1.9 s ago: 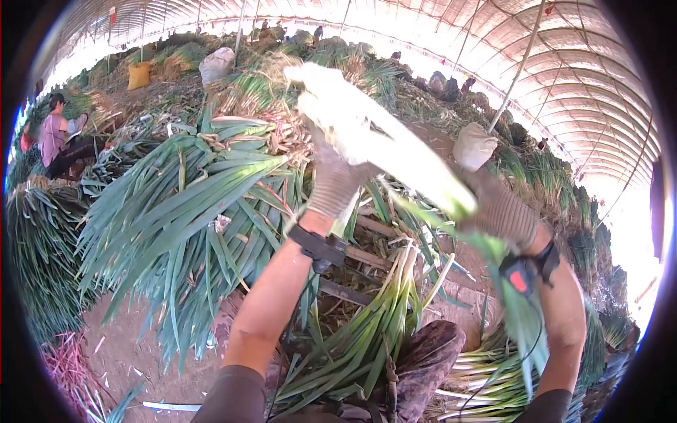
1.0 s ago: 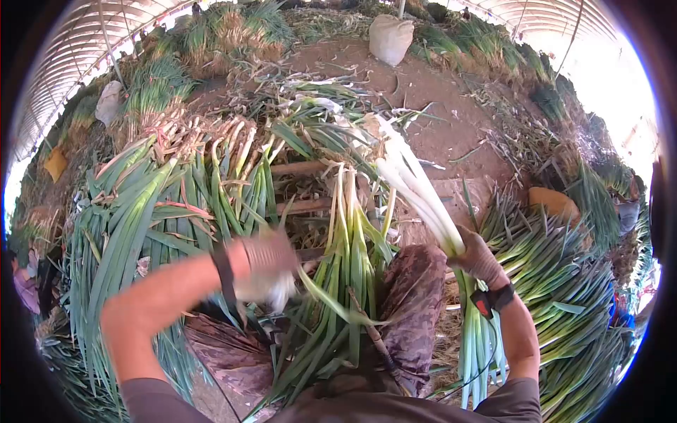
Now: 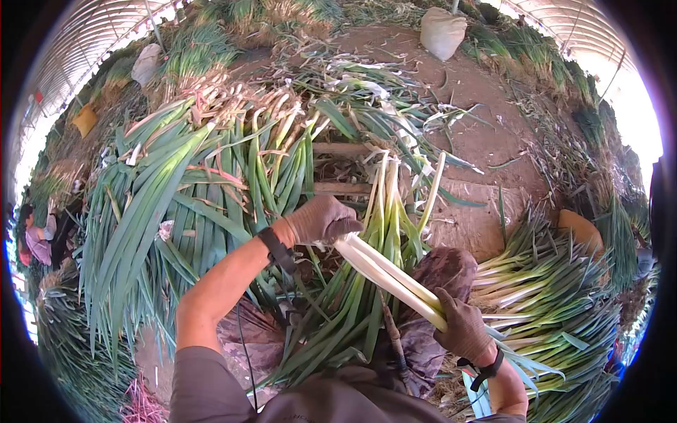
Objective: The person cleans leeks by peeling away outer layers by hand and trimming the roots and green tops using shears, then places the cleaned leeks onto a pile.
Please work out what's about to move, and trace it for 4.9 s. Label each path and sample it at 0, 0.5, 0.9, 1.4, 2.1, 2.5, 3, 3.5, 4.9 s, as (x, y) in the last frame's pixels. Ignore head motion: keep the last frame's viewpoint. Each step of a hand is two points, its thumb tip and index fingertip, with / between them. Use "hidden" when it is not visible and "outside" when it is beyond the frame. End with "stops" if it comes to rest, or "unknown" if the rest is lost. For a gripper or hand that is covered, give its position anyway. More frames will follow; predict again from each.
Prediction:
bunch of peeled leeks: (439, 315) (461, 303) (444, 257) (325, 222) (351, 246) (386, 247) (417, 261) (580, 379) (547, 394)
left hand: (359, 225)/(348, 227) (329, 185)/(327, 120) (345, 291)/(356, 267) (333, 286)/(334, 287) (345, 244)/(326, 227) (263, 156)/(269, 157) (390, 177)/(395, 177) (540, 212)/(525, 202) (338, 228)/(342, 237)
right hand: (440, 329)/(440, 290) (460, 316)/(460, 281) (443, 259)/(413, 232) (367, 303)/(377, 276) (345, 315)/(349, 305) (373, 318)/(378, 296) (409, 330)/(427, 281) (547, 398)/(564, 397) (518, 402)/(514, 408)

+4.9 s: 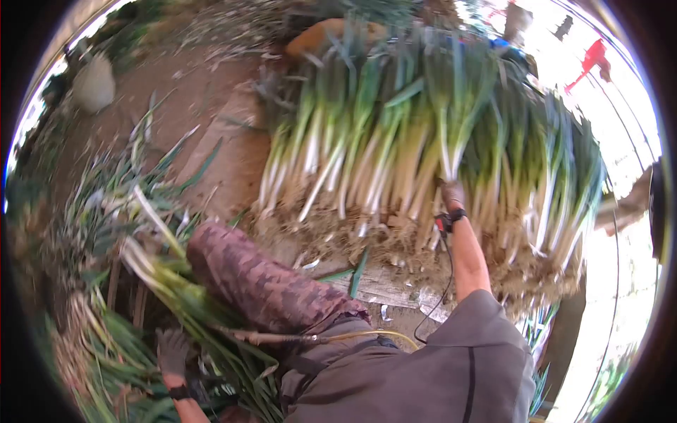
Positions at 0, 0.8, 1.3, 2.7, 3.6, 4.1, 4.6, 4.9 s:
single thin leek: hidden (178, 312) (149, 344) (152, 319) (145, 301) (122, 343) hidden hidden
bunch of leeks with loose outer leaves: (196, 307) (190, 304) (173, 301) (165, 287) (147, 311) (118, 346) (154, 330) (162, 311)
left hand: (157, 334)/(172, 328) (167, 311)/(162, 316) (126, 321)/(131, 323) (105, 271)/(108, 264) (89, 288)/(95, 290) (113, 341)/(119, 329) unknown
right hand: (441, 181)/(447, 185) (161, 302)/(161, 293) (136, 279)/(142, 273) (153, 332)/(160, 324) (153, 320)/(155, 316) (140, 356)/(134, 347) (169, 353)/(160, 345) (168, 324)/(165, 320)

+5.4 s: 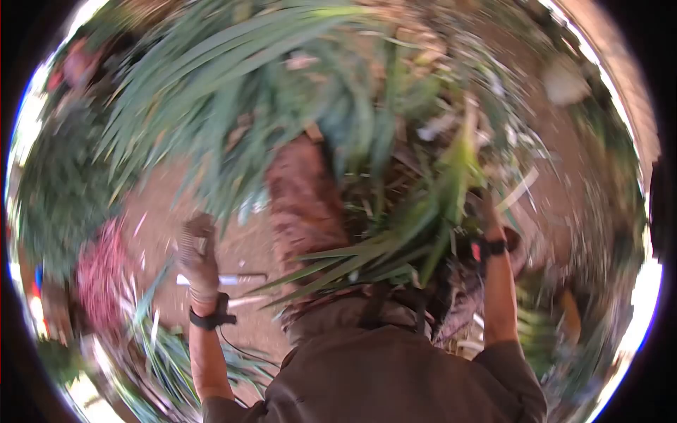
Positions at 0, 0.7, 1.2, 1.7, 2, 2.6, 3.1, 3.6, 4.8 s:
bunch of leeks with loose outer leaves: (450, 190) (456, 176) (477, 184) (485, 199) (479, 194) (489, 178) (497, 182) (493, 165) (478, 147)
left hand: (208, 236)/(202, 225) (451, 179)/(447, 172) (433, 143)/(431, 142) (460, 177)/(455, 165) (457, 176)/(447, 167) (486, 183)/(486, 175) (497, 125)/(491, 104) (518, 125)/(515, 122) (495, 69)/(493, 69)
right hand: (466, 194)/(466, 192) (454, 170)/(464, 177) (480, 174)/(477, 175) (497, 180)/(496, 186) (489, 185)/(484, 194) (493, 171)/(490, 169) (495, 180)/(494, 174) (501, 176)/(493, 173) (497, 172)/(495, 171)

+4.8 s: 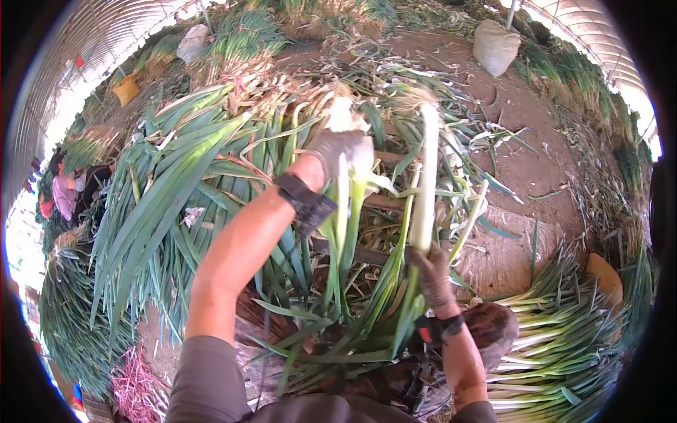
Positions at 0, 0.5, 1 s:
bunch of leeks with loose outer leaves: (376, 233) (400, 247) (421, 259)
left hand: (359, 127)/(359, 128) (411, 159)/(412, 157) (410, 167)/(397, 160)
right hand: (411, 248)/(412, 245) (387, 253)/(391, 244) (411, 260)/(409, 253)

